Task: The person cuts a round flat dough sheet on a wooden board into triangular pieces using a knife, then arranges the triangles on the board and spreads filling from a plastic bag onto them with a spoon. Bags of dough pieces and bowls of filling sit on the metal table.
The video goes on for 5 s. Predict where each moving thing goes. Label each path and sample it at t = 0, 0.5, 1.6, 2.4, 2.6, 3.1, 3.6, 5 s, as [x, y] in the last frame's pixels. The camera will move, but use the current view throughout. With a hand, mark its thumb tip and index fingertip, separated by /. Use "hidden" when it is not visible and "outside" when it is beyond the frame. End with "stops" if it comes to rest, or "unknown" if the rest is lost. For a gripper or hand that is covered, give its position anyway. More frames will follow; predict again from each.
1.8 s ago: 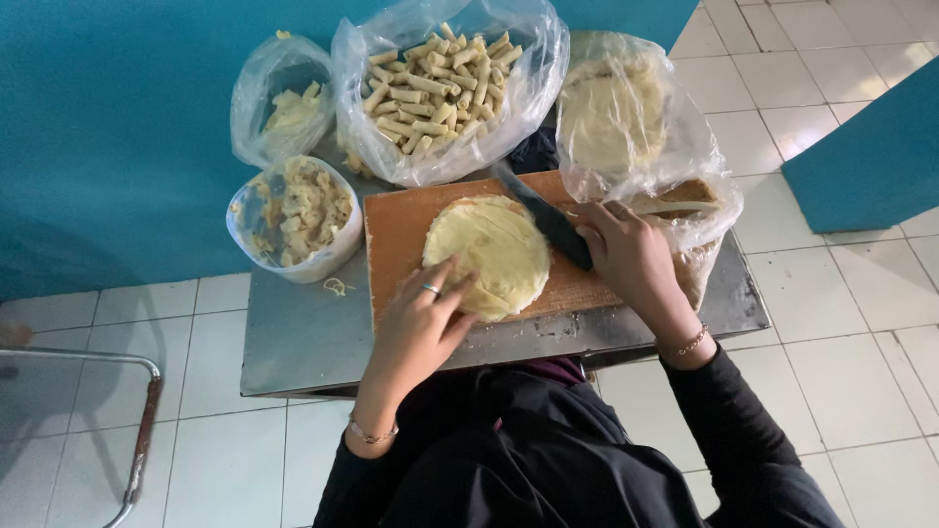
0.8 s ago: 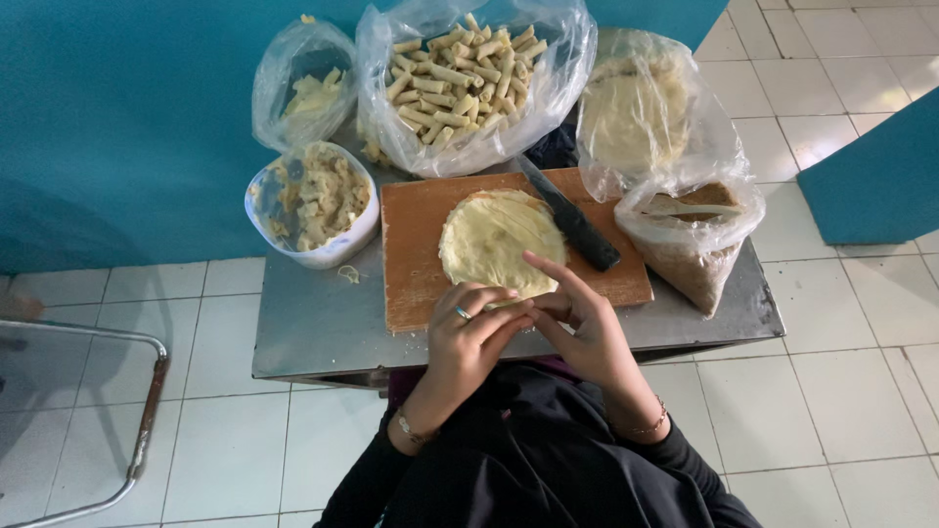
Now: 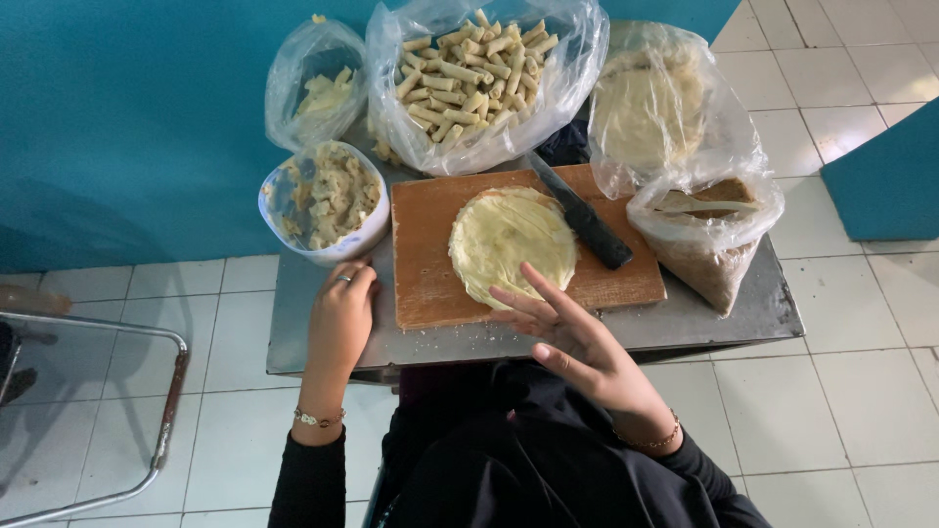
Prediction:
black-handled knife: [577, 211] [577, 211] [577, 211] [585, 215] [594, 232] [609, 243] [635, 234] [627, 234]
left hand: [370, 286]/[370, 278] [357, 254]/[359, 245] [290, 64]/[306, 60] [521, 313]/[522, 275] [520, 324]/[520, 277] [520, 309]/[521, 277] [503, 335]/[512, 286] [571, 245]/[568, 245]
right hand: [534, 349]/[526, 266] [533, 357]/[509, 339] [526, 366]/[505, 349] [600, 257]/[613, 209] [619, 261]/[619, 219] [651, 274]/[640, 239] [639, 277]/[656, 233] [630, 277]/[647, 233]

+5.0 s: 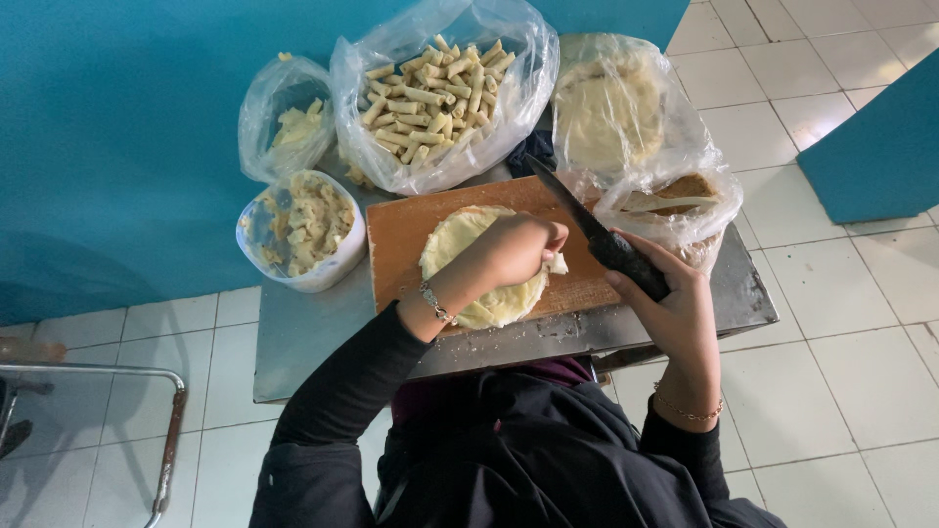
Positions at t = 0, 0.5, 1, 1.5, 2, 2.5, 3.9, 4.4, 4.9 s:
black-handled knife: [597, 236] [612, 229] [603, 239] [496, 270] [493, 273] [491, 276] [487, 268] [487, 267] [495, 271]
small dough scrap: [558, 263] [358, 150] hidden hidden hidden hidden hidden hidden hidden
left hand: [551, 251]/[548, 251] [334, 136]/[343, 138] [272, 59]/[269, 48] [455, 205]/[475, 187] [445, 242]/[474, 232] [450, 240]/[477, 221] [447, 251]/[488, 235] [449, 252]/[489, 234] [445, 260]/[488, 236]
right hand: [607, 277]/[619, 233] [619, 272]/[632, 232] [608, 278]/[620, 232] [511, 302]/[506, 257] [510, 306]/[501, 260] [508, 315]/[495, 269] [500, 293]/[489, 251] [503, 299]/[494, 260] [509, 299]/[498, 257]

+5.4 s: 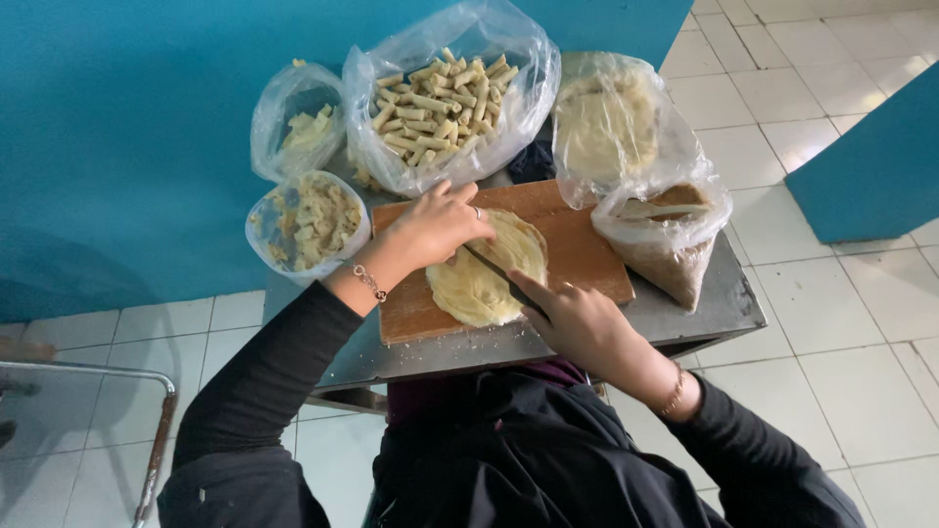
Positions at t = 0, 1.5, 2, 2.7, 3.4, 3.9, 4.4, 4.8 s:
black-handled knife: [508, 280] [522, 295] [538, 306] [553, 317] [618, 302] [573, 282] [585, 278] [585, 277]
left hand: [451, 257]/[492, 241] [469, 283]/[512, 269] [467, 287]/[510, 270] [468, 292]/[514, 271] [492, 319]/[486, 297] [468, 270]/[459, 274] [453, 261]/[450, 276] [486, 328]/[488, 291]
right hand: [526, 313]/[513, 268] [542, 328]/[528, 284] [566, 345]/[547, 293] [578, 357]/[563, 309] [641, 344]/[637, 287] [595, 322]/[591, 270] [606, 317]/[600, 266] [606, 317]/[600, 267]

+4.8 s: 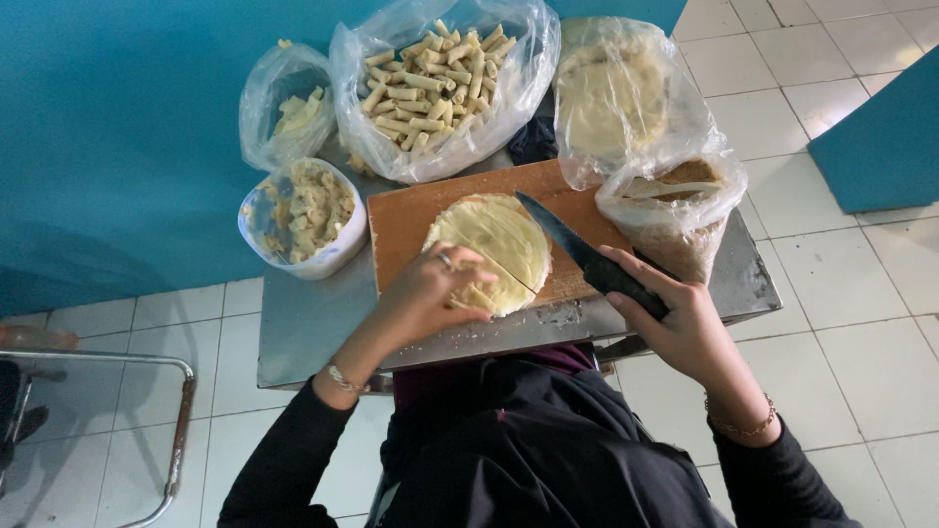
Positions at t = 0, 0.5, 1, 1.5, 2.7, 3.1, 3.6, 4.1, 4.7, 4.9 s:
black-handled knife: [590, 261] [588, 262] [545, 269] [547, 270] [605, 145] [556, 163] [540, 173] [631, 190] [744, 157] [751, 156]
round flat dough sheet stack: [489, 252] [488, 251] [508, 243] [508, 243] [508, 243] [505, 233] [503, 237] [510, 238] [532, 232] [568, 202]
cut dough piece: hidden hidden [431, 229] [384, 186] [509, 224] [506, 233] [502, 237] [511, 239] [531, 233] [566, 203]
left hand: [489, 315]/[490, 276] [482, 307]/[490, 276] [429, 238]/[431, 225] [379, 199]/[376, 187] [464, 203]/[473, 191] [466, 207]/[463, 186] [465, 209]/[462, 192] [479, 225]/[468, 184] [528, 207]/[521, 188] [542, 200]/[520, 178]
right hand: [612, 302]/[606, 250] [610, 302]/[604, 250] [562, 301]/[557, 254] [564, 300]/[557, 254] [543, 233]/[562, 220] [528, 235]/[558, 242] [522, 240]/[556, 251] [578, 247]/[590, 220] [639, 231]/[645, 202] [647, 234]/[652, 216]

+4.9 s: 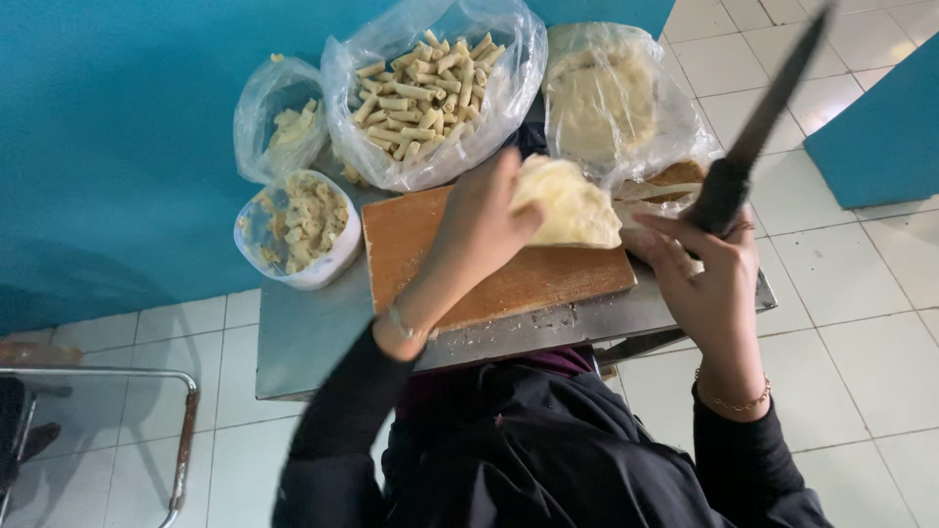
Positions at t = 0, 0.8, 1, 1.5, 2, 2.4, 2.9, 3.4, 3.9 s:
black-handled knife: [739, 155] [521, 289] [519, 287] [515, 283] [507, 271] [511, 268] [507, 257] [512, 272] [524, 293]
round flat dough sheet stack: [559, 207] [502, 249] stops
cut dough piece: [559, 207] [470, 267] stops
left hand: [536, 204]/[513, 184] [475, 258]/[510, 228] [466, 255]/[513, 250] [480, 260]/[512, 247] [476, 254]/[510, 249] [480, 251]/[511, 251] [480, 247]/[510, 243] [481, 259]/[511, 246] [483, 261]/[513, 248]
right hand: [640, 236]/[643, 218] [537, 339]/[535, 274] [534, 338]/[534, 276] [526, 334]/[526, 274] [521, 314]/[507, 254] [539, 329]/[524, 268] [529, 305]/[525, 246] [531, 325]/[529, 274] [546, 346]/[540, 286]

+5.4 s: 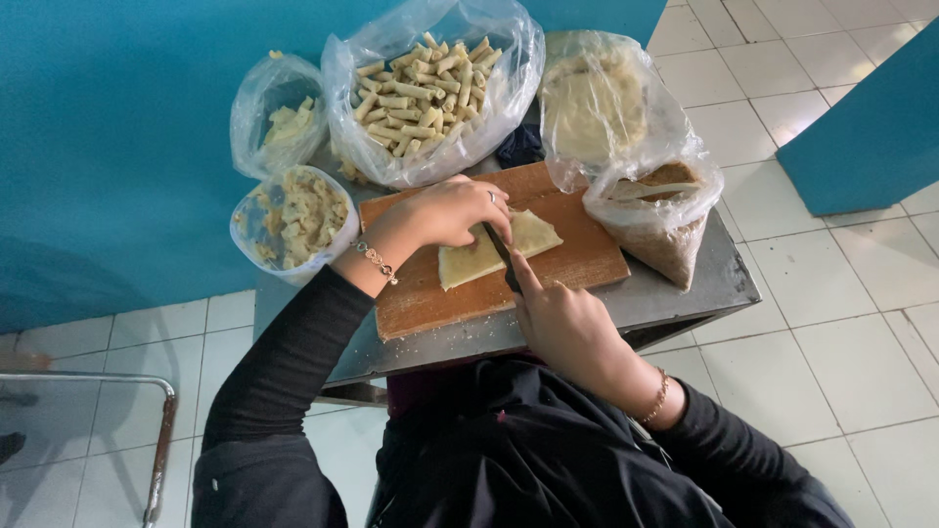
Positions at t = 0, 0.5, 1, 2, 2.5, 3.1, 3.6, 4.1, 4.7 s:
black-handled knife: [508, 261] [503, 254] [498, 251] [516, 275] [612, 342] [604, 312] [576, 282] [496, 261] [489, 264]
cut dough piece: [469, 260] [469, 260] [469, 260] [469, 260] [479, 251] [469, 232] [443, 221] [464, 238] [464, 237]
left hand: [470, 243]/[505, 239] [468, 244]/[511, 238] [467, 246]/[514, 240] [476, 250]/[520, 241] [486, 281]/[490, 243] [460, 260]/[480, 221] [429, 219]/[427, 181] [459, 281]/[468, 239] [455, 262]/[450, 235]
right hand: [518, 302]/[522, 246] [516, 296]/[512, 249] [525, 293]/[518, 242] [534, 326]/[535, 272] [647, 383]/[625, 322] [630, 351]/[614, 285] [596, 323]/[587, 263] [506, 319]/[513, 259] [495, 318]/[501, 264]

